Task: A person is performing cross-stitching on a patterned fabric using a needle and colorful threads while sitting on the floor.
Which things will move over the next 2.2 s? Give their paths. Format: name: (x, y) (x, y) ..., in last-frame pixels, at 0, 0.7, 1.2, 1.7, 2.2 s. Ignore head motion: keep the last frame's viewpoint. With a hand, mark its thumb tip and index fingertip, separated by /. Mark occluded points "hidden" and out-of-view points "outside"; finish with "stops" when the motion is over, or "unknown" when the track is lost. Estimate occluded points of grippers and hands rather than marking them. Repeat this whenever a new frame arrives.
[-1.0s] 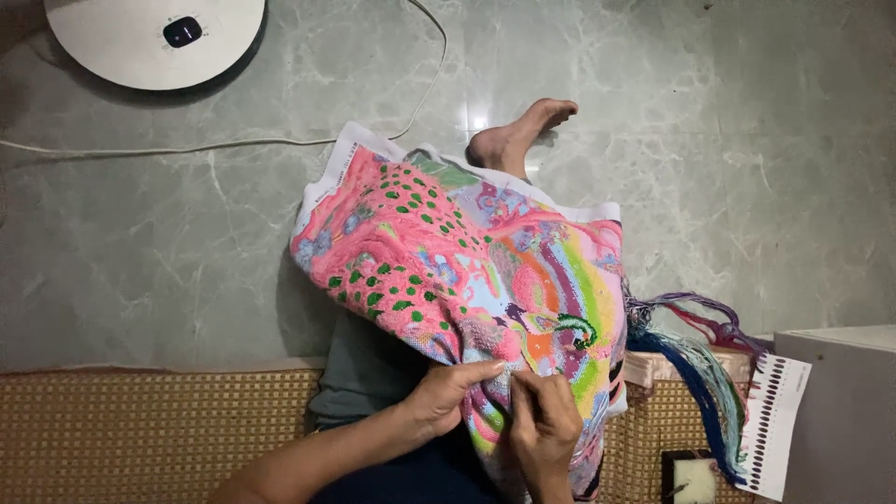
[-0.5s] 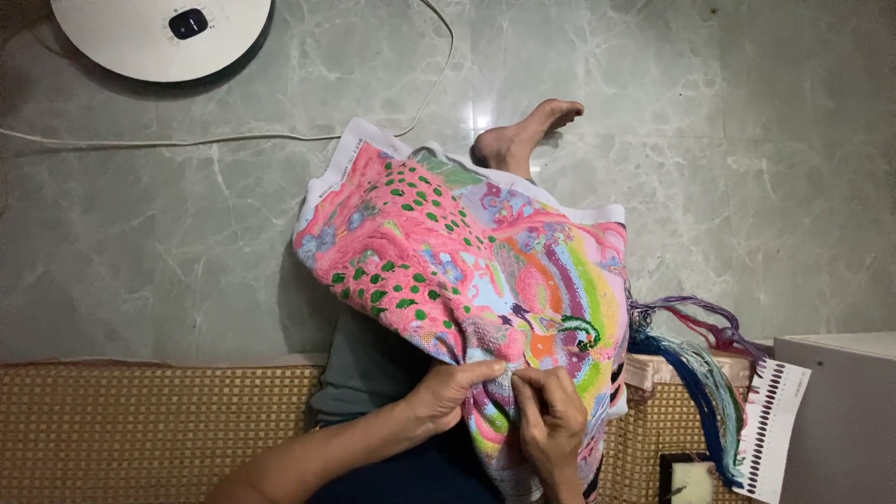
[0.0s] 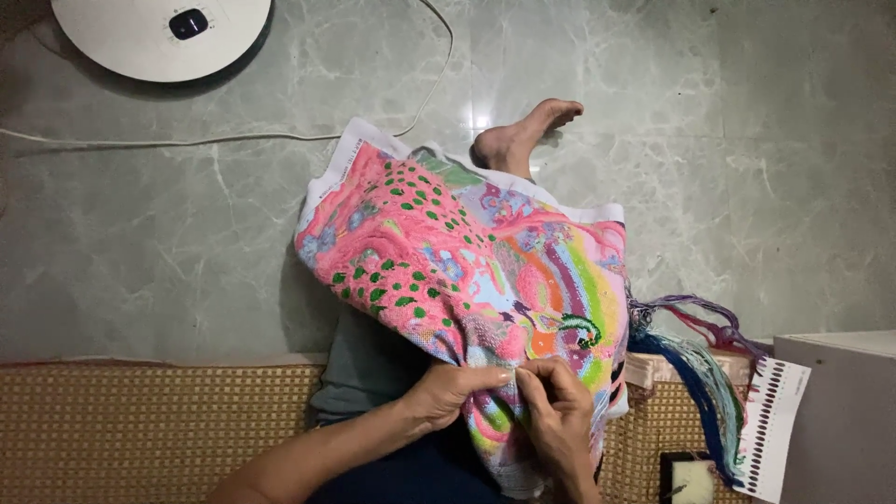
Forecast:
needle with pale thread: (514, 370) (508, 346) (516, 332) (522, 319) (756, 178)
left hand: (501, 381)/(507, 379) (505, 385)/(505, 348) (489, 385)/(497, 348) (490, 381)/(499, 359) (490, 386)/(499, 351)
right hand: (522, 379)/(519, 379) (515, 350)/(514, 348) (856, 223)/(848, 185) (519, 346)/(517, 350) (742, 187)/(739, 196)

